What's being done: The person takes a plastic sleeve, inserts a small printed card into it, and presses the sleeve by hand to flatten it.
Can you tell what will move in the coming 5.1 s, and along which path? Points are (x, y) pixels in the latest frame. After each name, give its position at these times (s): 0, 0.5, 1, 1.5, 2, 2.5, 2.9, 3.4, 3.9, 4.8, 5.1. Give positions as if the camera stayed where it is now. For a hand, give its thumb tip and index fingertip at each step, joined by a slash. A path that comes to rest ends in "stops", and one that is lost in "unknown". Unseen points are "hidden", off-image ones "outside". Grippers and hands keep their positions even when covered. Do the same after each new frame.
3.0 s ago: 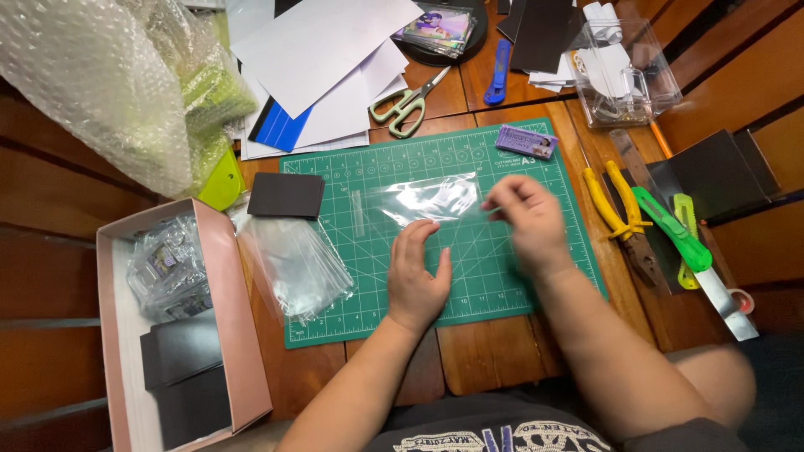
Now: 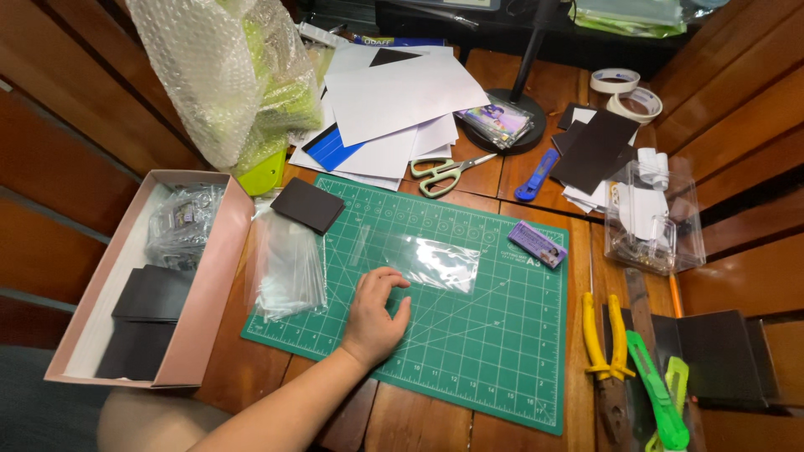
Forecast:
purple printed folded card with white back: (538, 244) (538, 244) (538, 244) (536, 240) (541, 244) (525, 237) (522, 239) (523, 240) (526, 238) (535, 240) (533, 242)
stack of purple printed cards: (536, 246) (536, 246) (536, 246) (536, 246) (536, 246) (515, 237) (506, 239) (500, 238) (499, 235) (495, 235) (484, 235)
left hand: (407, 299)/(406, 287) (409, 309)/(409, 300) (407, 317)/(407, 315) (404, 317)/(402, 312) stops

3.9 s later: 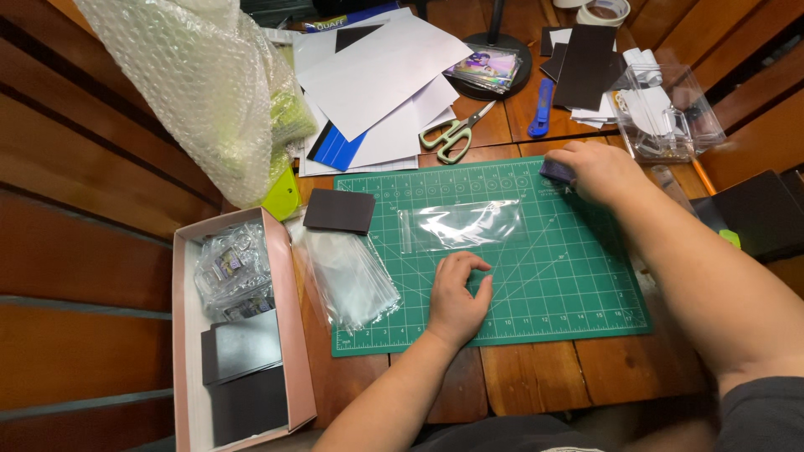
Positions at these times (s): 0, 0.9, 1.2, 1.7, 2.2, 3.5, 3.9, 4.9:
purple printed folded card with white back: (558, 171) (565, 170) (566, 172) (566, 168) (552, 160) (497, 203) (496, 203) (502, 217)
stack of purple printed cards: (559, 173) (566, 173) (569, 175) (588, 173) stops
left hand: (489, 279)/(487, 272) (487, 280)/(484, 273) (488, 279)/(485, 273) (487, 277)/(484, 270) (521, 208)/(515, 197) (485, 194)/(486, 198) (485, 181)/(483, 176) (488, 196)/(491, 189)
right hand: (577, 185)/(553, 157) (565, 172)/(568, 157) (568, 171)/(574, 161) (580, 160)/(583, 157) (559, 162)/(557, 158) (498, 200)/(509, 195) (498, 176)/(498, 171) (492, 193)/(495, 190)

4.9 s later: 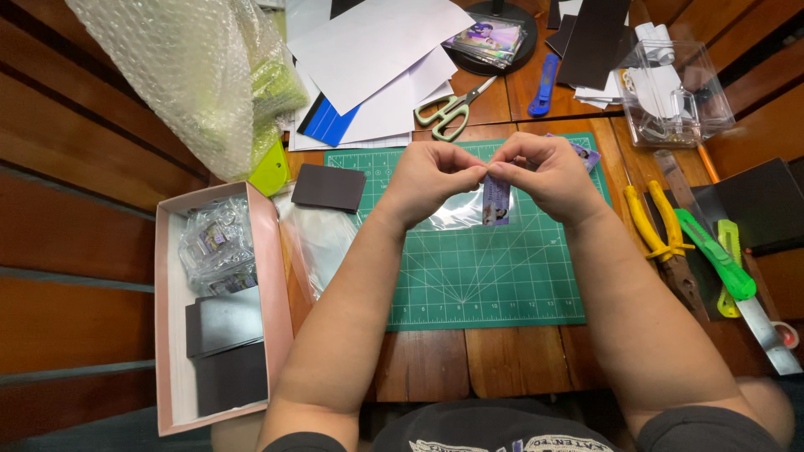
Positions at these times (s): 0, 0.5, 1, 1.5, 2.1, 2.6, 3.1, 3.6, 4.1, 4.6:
right hand: (486, 172)/(490, 170) (488, 175)/(492, 173) (488, 178)/(492, 176) (488, 179)/(491, 177) (488, 180)/(492, 177) (486, 180)/(491, 177) (486, 187)/(491, 185) stops

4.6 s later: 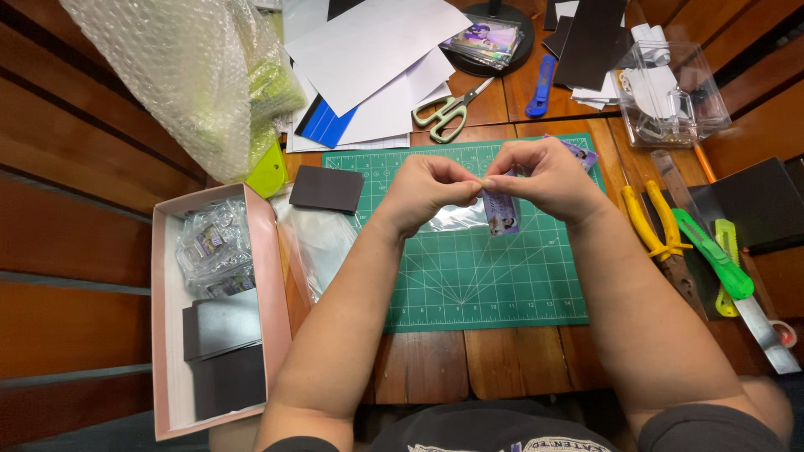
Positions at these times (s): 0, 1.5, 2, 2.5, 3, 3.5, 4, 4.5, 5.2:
purple printed folded card with white back: (500, 208) (493, 202) (491, 204) (489, 201) (490, 200) (477, 200) (482, 194) (482, 198) (489, 197)
left hand: (479, 188)/(479, 181) (483, 177)/(484, 178) (481, 175)/(480, 176) (480, 183)/(478, 185) (494, 189)/(479, 187) (461, 187)/(460, 189) (465, 186)/(458, 178) (458, 195)/(470, 194) (474, 185)/(466, 186)
right hand: (482, 189)/(487, 187) (486, 179)/(493, 178) (480, 181)/(487, 177) (484, 176)/(487, 177) (491, 171)/(493, 177) (493, 171)/(495, 179) (508, 168)/(501, 173) (488, 204)/(496, 197) (488, 191)/(494, 180)

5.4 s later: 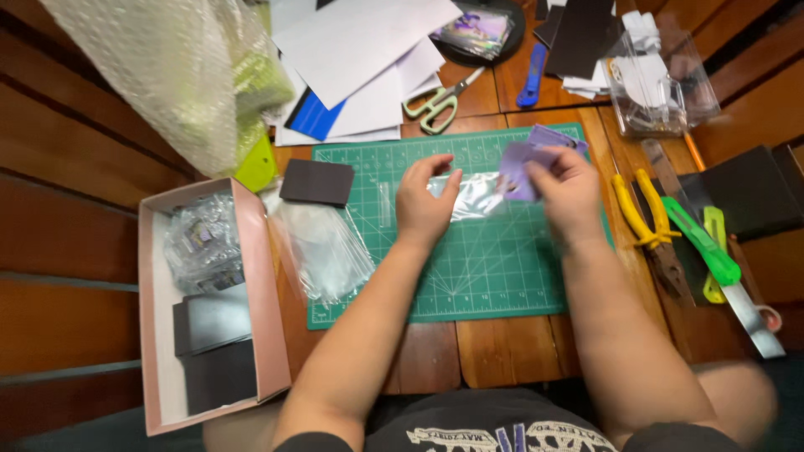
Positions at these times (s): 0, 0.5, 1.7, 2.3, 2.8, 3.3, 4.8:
purple printed folded card with white back: (523, 171) (599, 195) (582, 200) (577, 202) (542, 188) (511, 189) (505, 192)
left hand: (462, 175)/(457, 163) (497, 217)/(494, 185) unknown
right hand: (522, 169)/(530, 155) (604, 186)/(613, 178) (588, 193)/(596, 184) (581, 200)/(589, 186) (548, 196)/(565, 161) (516, 191)/(514, 173) (515, 196)/(512, 173)

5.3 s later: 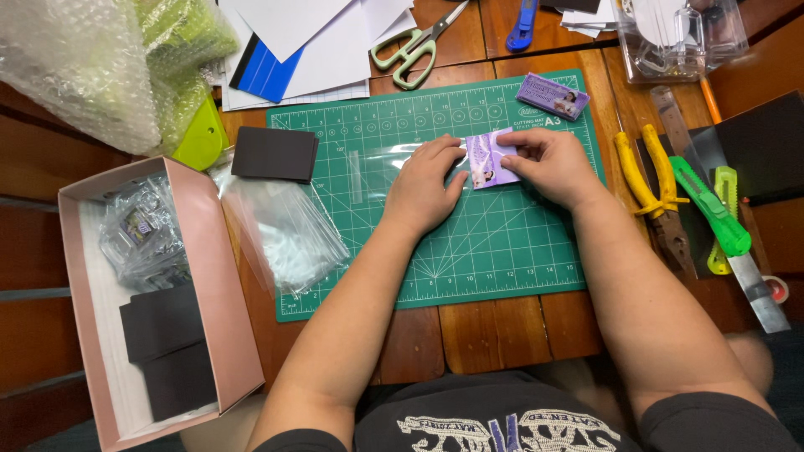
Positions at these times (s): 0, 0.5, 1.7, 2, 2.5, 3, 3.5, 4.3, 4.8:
clear plastic sleeve: (388, 171) (388, 171) (388, 171) (388, 171) (394, 170) (414, 173) (398, 163) (396, 166) (395, 170)
white backing paper strip: hidden hidden hidden hidden hidden hidden hidden (489, 137) (554, 118)
right hand: (502, 162)/(500, 136) (502, 162)/(499, 136) (503, 163)/(500, 135) (503, 163)/(500, 135) (511, 156)/(500, 134) (511, 143)/(513, 137) (487, 151)/(490, 134) (484, 156)/(492, 134) (560, 131)/(566, 134)

